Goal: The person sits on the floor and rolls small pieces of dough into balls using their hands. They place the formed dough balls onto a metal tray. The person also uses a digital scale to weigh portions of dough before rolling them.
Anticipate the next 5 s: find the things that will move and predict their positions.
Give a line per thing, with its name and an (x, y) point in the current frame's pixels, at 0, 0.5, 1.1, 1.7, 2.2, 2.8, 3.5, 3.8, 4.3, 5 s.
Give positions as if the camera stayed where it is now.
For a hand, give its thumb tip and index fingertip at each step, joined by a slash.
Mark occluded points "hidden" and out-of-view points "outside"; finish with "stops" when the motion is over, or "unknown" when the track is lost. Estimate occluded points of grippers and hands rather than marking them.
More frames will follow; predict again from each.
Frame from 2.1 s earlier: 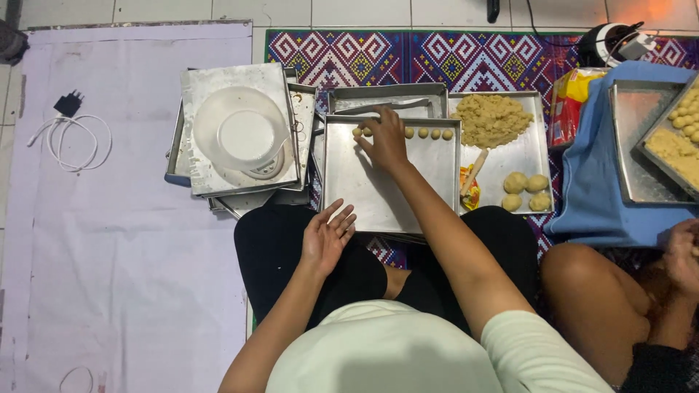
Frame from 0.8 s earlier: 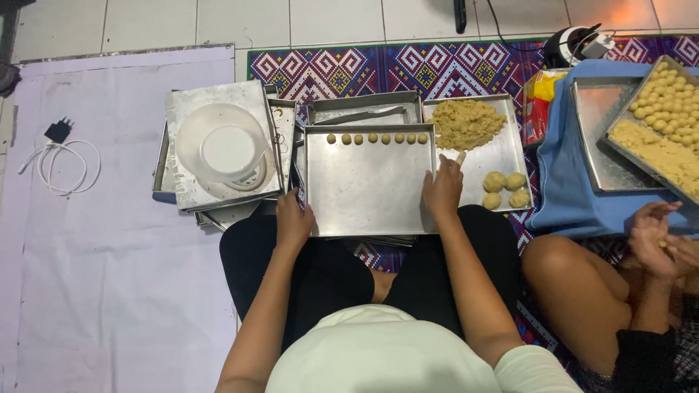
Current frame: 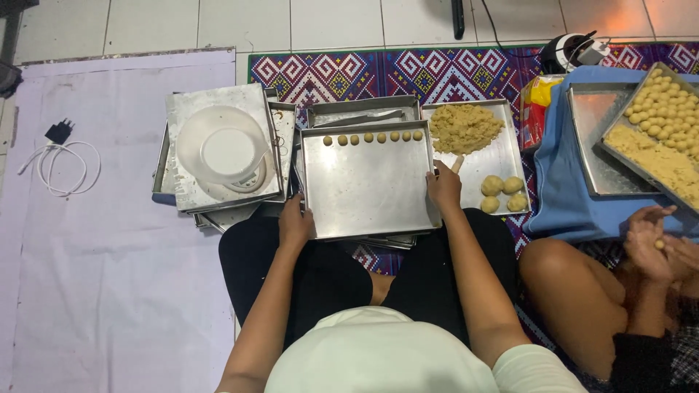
large dough ball: (491, 186) (491, 186) (491, 186) (491, 186) (491, 186) (473, 180) (447, 172) (364, 214) (359, 216) (358, 216)
left hand: (307, 210)/(302, 196) (307, 207)/(305, 199) (308, 207)/(305, 200) (308, 207)/(305, 201) (308, 207)/(304, 200) (308, 210)/(302, 198) (332, 214)/(335, 200) (349, 217)/(350, 205) (350, 222)/(349, 205) (360, 227)/(357, 205)
right hand: (429, 173)/(433, 162) (431, 172)/(432, 162) (431, 171)/(433, 160) (430, 171)/(432, 160) (449, 163)/(446, 160) (493, 180)/(494, 178) (434, 173)/(444, 161) (357, 222)/(360, 203) (363, 221)/(360, 209) (362, 220)/(358, 211)

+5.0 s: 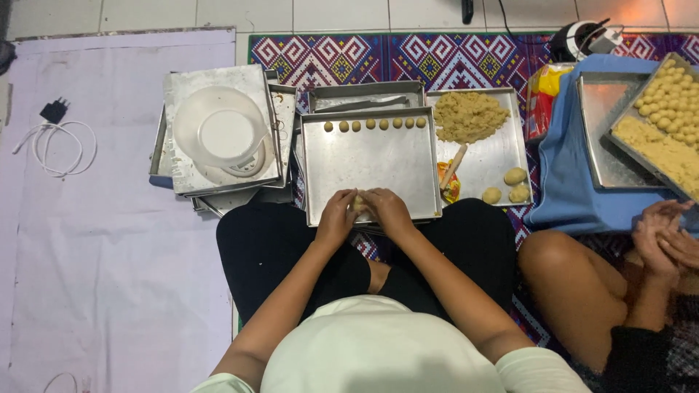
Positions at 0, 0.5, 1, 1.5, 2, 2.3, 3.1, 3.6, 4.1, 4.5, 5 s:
left hand: (359, 214)/(357, 192) (361, 213)/(357, 192) (348, 187)/(347, 177) (344, 162)/(376, 158) (329, 167)/(367, 157) (330, 171)/(367, 163) (339, 172)/(369, 164) (334, 173)/(369, 165) (330, 174)/(362, 164) (331, 174)/(362, 165) (336, 169)/(361, 161)
right hand: (362, 208)/(358, 198) (363, 207)/(360, 200) (375, 189)/(373, 181) (351, 203)/(347, 195) (340, 215)/(337, 202) (343, 212)/(336, 206) (342, 205)/(336, 199) (336, 208)/(333, 200) (334, 211)/(332, 201) (338, 204)/(333, 199) (341, 207)/(334, 207)

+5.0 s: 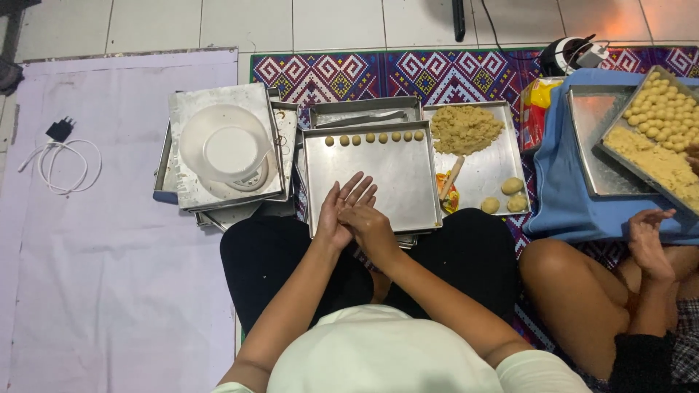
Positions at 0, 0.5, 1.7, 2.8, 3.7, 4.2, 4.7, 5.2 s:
small piece of dough: hidden hidden (326, 226) hidden hidden hidden (323, 219) (270, 184)
left hand: (336, 183)/(360, 174) (333, 185)/(354, 176) (316, 193)/(335, 184) (320, 187)/(351, 176) (338, 187)/(366, 176) (331, 189)/(362, 179) (314, 192)/(331, 184) (196, 109)/(216, 120)
right hand: (342, 220)/(335, 220) (342, 223)/(334, 220) (363, 219)/(360, 217) (339, 228)/(330, 223) (344, 225)/(337, 220) (342, 225)/(335, 224) (354, 215)/(350, 210) (377, 200)/(372, 186)

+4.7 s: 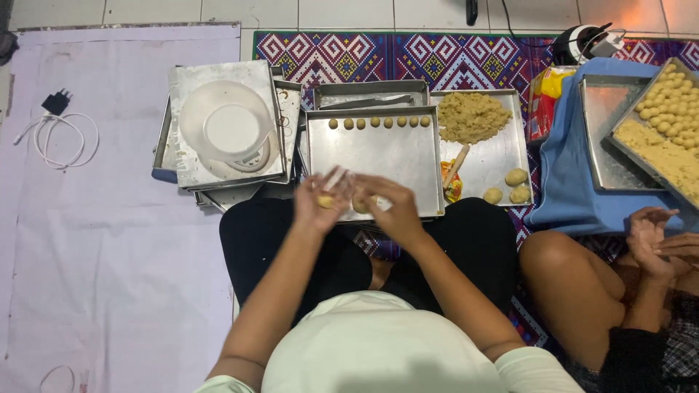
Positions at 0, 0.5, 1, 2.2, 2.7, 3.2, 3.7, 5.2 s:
small piece of dough: (325, 201) (273, 163) (219, 125) stops
left hand: (318, 173)/(335, 166) (197, 81)/(218, 94) (258, 177)/(254, 161) (265, 179)/(256, 165) (266, 176)/(255, 160) (266, 176)/(257, 162) (271, 178)/(263, 163) (225, 130)/(217, 113)
right hand: (358, 198)/(354, 192) (382, 183)/(377, 168) (388, 187)/(382, 174) (385, 192)/(380, 179) (388, 195)/(382, 181) (386, 197)/(381, 183) (383, 197)/(379, 183) (363, 206)/(364, 188)

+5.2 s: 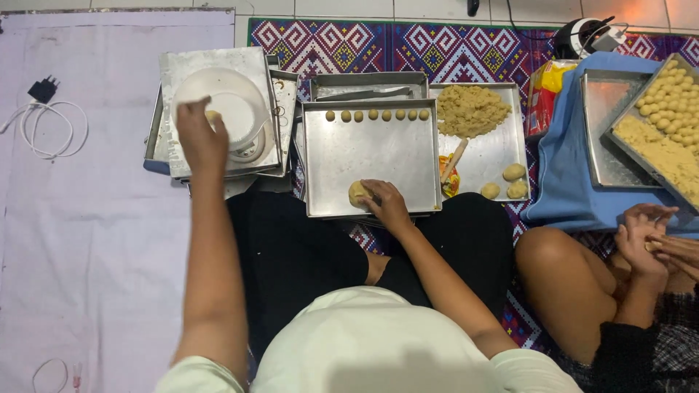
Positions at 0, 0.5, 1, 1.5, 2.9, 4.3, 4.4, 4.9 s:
small piece of dough: (212, 117) (207, 100) (275, 196) hidden hidden (311, 156) (332, 165) (350, 180)
left hand: (218, 121)/(211, 103) (208, 104)/(206, 95) (266, 186)/(283, 188) (270, 178)/(255, 158) (261, 168)/(255, 158) (308, 156)/(306, 144) (332, 164)/(328, 154) (352, 172)/(352, 168)
right hand: (360, 199)/(360, 182) (361, 199)/(360, 181) (362, 198)/(361, 181) (362, 198)/(361, 182) (360, 198)/(361, 182) (354, 177)/(354, 161) (345, 172)/(342, 156) (354, 174)/(351, 168)

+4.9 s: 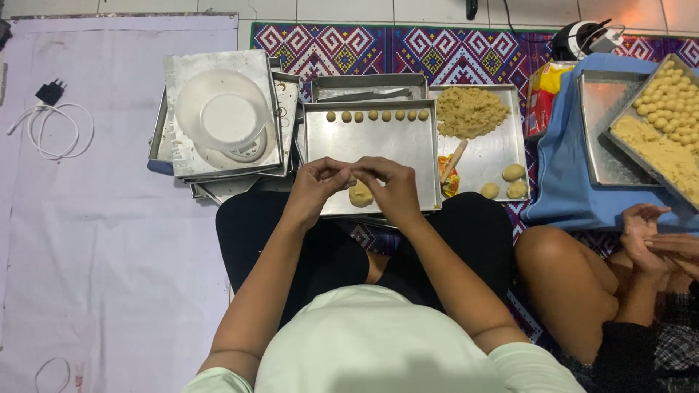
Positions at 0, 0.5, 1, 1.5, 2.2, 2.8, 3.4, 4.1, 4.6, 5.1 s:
large dough ball: (360, 194) (360, 194) (361, 193) (360, 194) (360, 193) (360, 193) (368, 186) (377, 177) (387, 180) (397, 171)
small piece of dough: (352, 177) (282, 145) (228, 120) stops
left hand: (354, 170)/(353, 166) (258, 127)/(256, 122) (301, 154)/(300, 138) (344, 205)/(351, 196) (331, 202)/(338, 194) (298, 182)/(304, 172) (311, 213)/(318, 203) (307, 198)/(316, 185) (306, 208)/(315, 194) (320, 212)/(329, 197)
right hand: (356, 171)/(352, 165) (361, 194)/(358, 189) (366, 198)/(362, 196) (367, 200)/(361, 197) (362, 204)/(358, 196) (364, 193)/(354, 184) (353, 206)/(344, 193) (370, 183)/(367, 169) (390, 177)/(390, 164) (402, 150)/(393, 156)

